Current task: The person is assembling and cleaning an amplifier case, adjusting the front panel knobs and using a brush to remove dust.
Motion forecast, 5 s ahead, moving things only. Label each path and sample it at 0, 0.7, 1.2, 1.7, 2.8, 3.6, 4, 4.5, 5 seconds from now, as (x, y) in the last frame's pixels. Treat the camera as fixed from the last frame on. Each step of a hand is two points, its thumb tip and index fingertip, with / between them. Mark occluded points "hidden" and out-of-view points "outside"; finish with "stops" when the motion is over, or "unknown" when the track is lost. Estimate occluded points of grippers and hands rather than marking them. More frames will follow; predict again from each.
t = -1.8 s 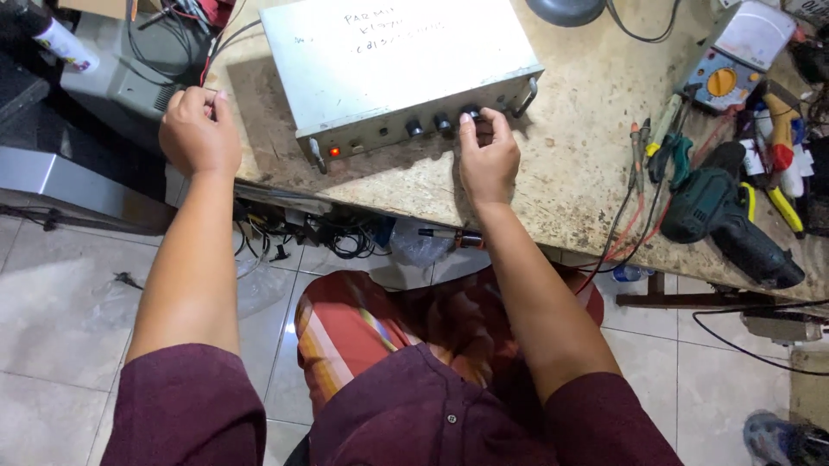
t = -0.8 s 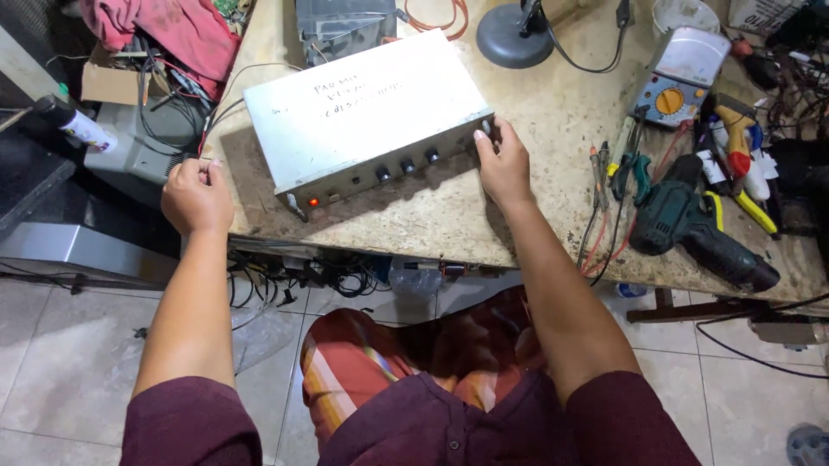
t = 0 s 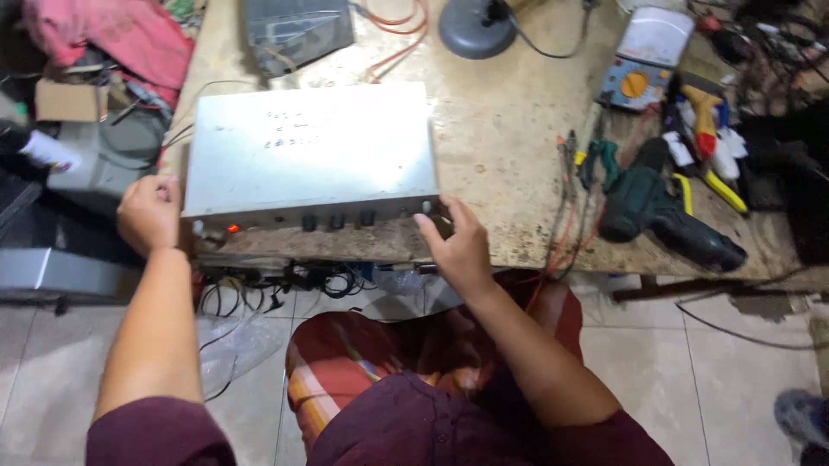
gray metal amplifier case: (311, 153) (312, 123) stops
paintbrush with red-tipped handle: (703, 114) (698, 108) (766, 118) (496, 195) (442, 186) (295, 264) (301, 249) (296, 244) (374, 172)
red and gray wire lead: (168, 142) (167, 140) (154, 148) (151, 150) (152, 145) (150, 151) (144, 153) stops
right hand: (418, 218)/(433, 197) (623, 112)/(659, 100) (771, 158)/(774, 148) (483, 229)/(486, 211) (422, 234)/(426, 211) (303, 301)/(286, 295) (300, 292)/(286, 282) (295, 296)/(280, 281) (353, 216)/(354, 202)

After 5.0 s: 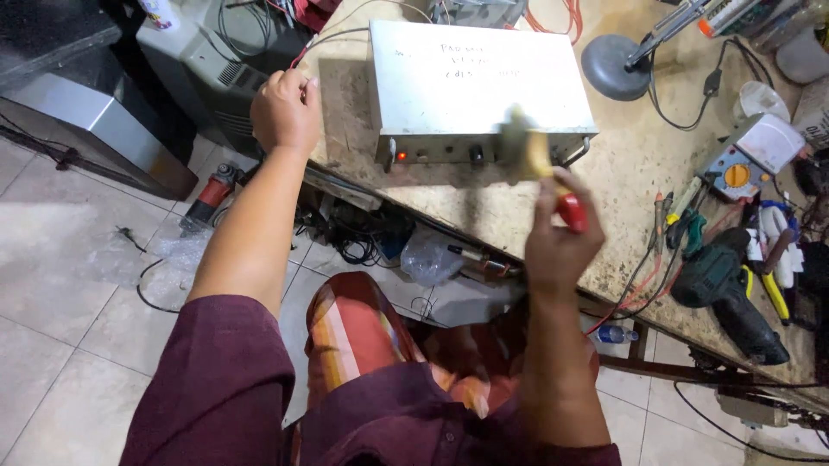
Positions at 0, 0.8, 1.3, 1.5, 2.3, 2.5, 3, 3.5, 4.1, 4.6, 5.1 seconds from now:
paintbrush with red-tipped handle: (538, 158) (453, 63) (631, 46) (568, 70) (568, 136) (448, 174) (618, 167) (632, 176) (624, 174) (671, 155) (646, 168)
red and gray wire lead: (306, 49) (308, 49) (302, 52) (302, 51) (299, 49) (304, 48) (310, 46) (314, 45) (317, 41) (319, 37) (329, 31)
left hand: (310, 83)/(303, 95) (311, 87)/(303, 97) (311, 89)/(301, 97) (311, 89)/(302, 96) (310, 85)/(300, 93) (310, 87)/(302, 93) (307, 85)/(302, 92) (307, 83)/(305, 95) (307, 83)/(302, 93) (318, 87)/(309, 94) (330, 84)/(324, 86)
right hand: (540, 187)/(544, 175) (454, 65)/(451, 43) (624, 36)/(631, 31) (568, 67)/(577, 54) (556, 163)/(563, 144) (466, 201)/(477, 183) (653, 194)/(659, 193) (663, 196)/(655, 194) (646, 199)/(656, 194) (665, 169)/(679, 157) (594, 168)/(597, 152)

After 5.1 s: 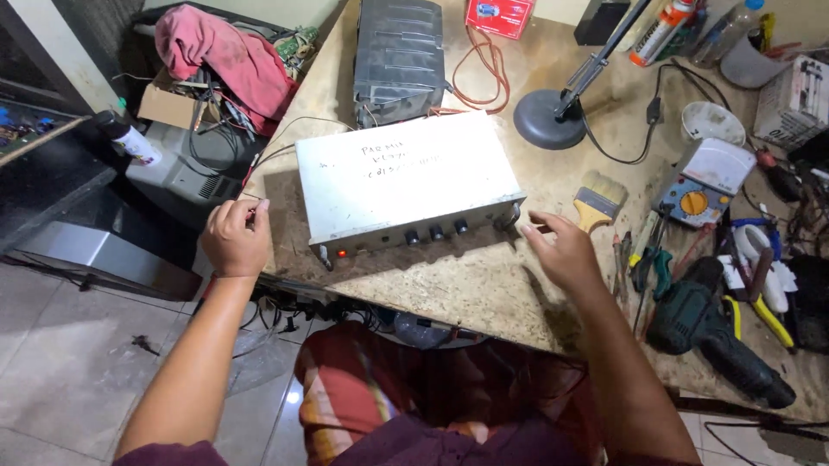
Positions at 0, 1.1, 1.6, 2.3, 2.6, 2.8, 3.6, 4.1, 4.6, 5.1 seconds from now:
gray metal amplifier case: (409, 181) (400, 208) (377, 201) (382, 196) (376, 201) (366, 210) (328, 198) stops
dark gray speaker box: (399, 61) (399, 61) (399, 61) (399, 61) (399, 61) (399, 61) (399, 61) (407, 52) (411, 58) (419, 28)
left hand: (264, 205)/(258, 209) (242, 204)/(248, 212) (195, 170)/(203, 180) (201, 201)/(208, 210) (227, 193)/(231, 197) (220, 186)/(227, 192) (205, 173)/(207, 183) (226, 181)/(221, 189) stops
right hand: (526, 232)/(529, 215) (486, 292)/(488, 287) (421, 315)/(429, 314) (480, 260)/(480, 235) (484, 229)/(489, 199) (472, 240)/(470, 225) (426, 208)/(433, 212) (377, 116)/(355, 102) (379, 105)/(362, 99) (416, 56)/(410, 36)

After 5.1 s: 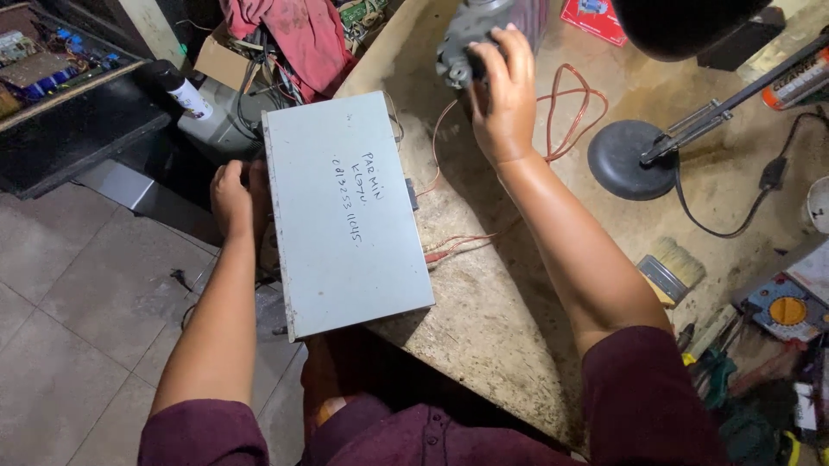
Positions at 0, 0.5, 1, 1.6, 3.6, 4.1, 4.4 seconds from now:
dark gray speaker box: (490, 36) (505, 53) (490, 112) stops
red and gray wire lead: hidden hidden hidden hidden hidden (303, 197) (283, 190)
right hand: (477, 73)/(474, 49) (488, 115)/(494, 89) (476, 130)/(513, 93) (515, 263)/(517, 247) (525, 293)/(521, 282) (516, 292)/(513, 285) (516, 294)/(513, 286)

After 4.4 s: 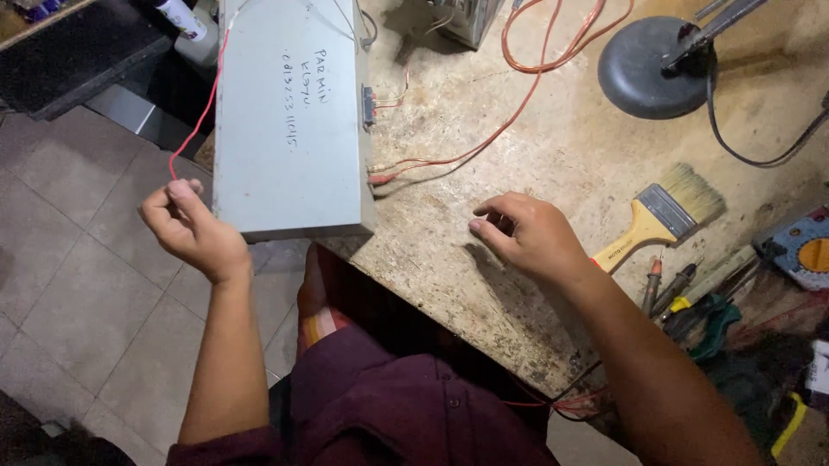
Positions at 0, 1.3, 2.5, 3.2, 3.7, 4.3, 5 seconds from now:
gray metal amplifier case: (290, 114) (268, 116) (277, 89) stops
paintbrush with red-tipped handle: (655, 220) (617, 211) (324, 140) (339, 120) (362, 67) (367, 59) (348, 75)
left hand: (176, 187)/(185, 191) (154, 101)/(146, 91) (151, 92)/(156, 113) (150, 94)/(158, 114) (154, 97)/(161, 118) stops
right hand: (471, 225)/(475, 218) (604, 232)/(608, 213) (322, 157)/(321, 141) (341, 122)/(344, 110) (364, 76)/(353, 58) (364, 60)/(356, 46) (357, 89)/(343, 75)

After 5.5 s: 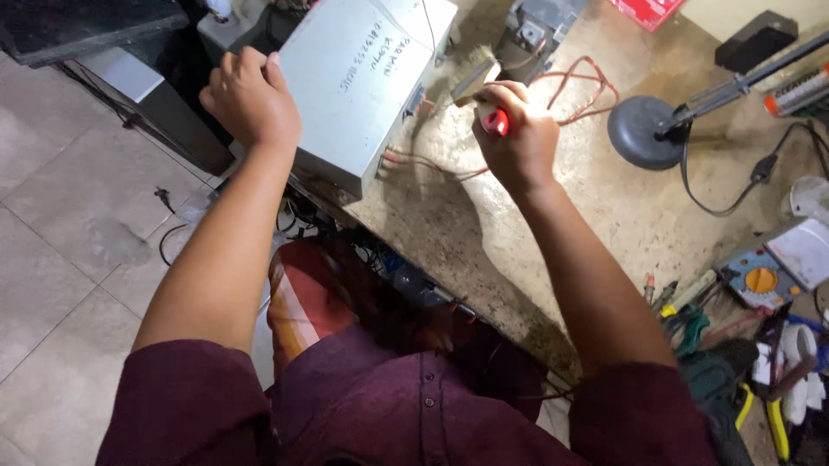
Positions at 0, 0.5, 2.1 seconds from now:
gray metal amplifier case: (363, 80) (351, 106) (356, 104)
paintbrush with red-tipped handle: (483, 93) (507, 183) (536, 194)
left hand: (269, 55)/(266, 74) (267, 60)/(262, 52) (275, 64)/(274, 78)
right hand: (477, 113)/(477, 98) (496, 216)/(501, 209) (547, 240)/(531, 218)

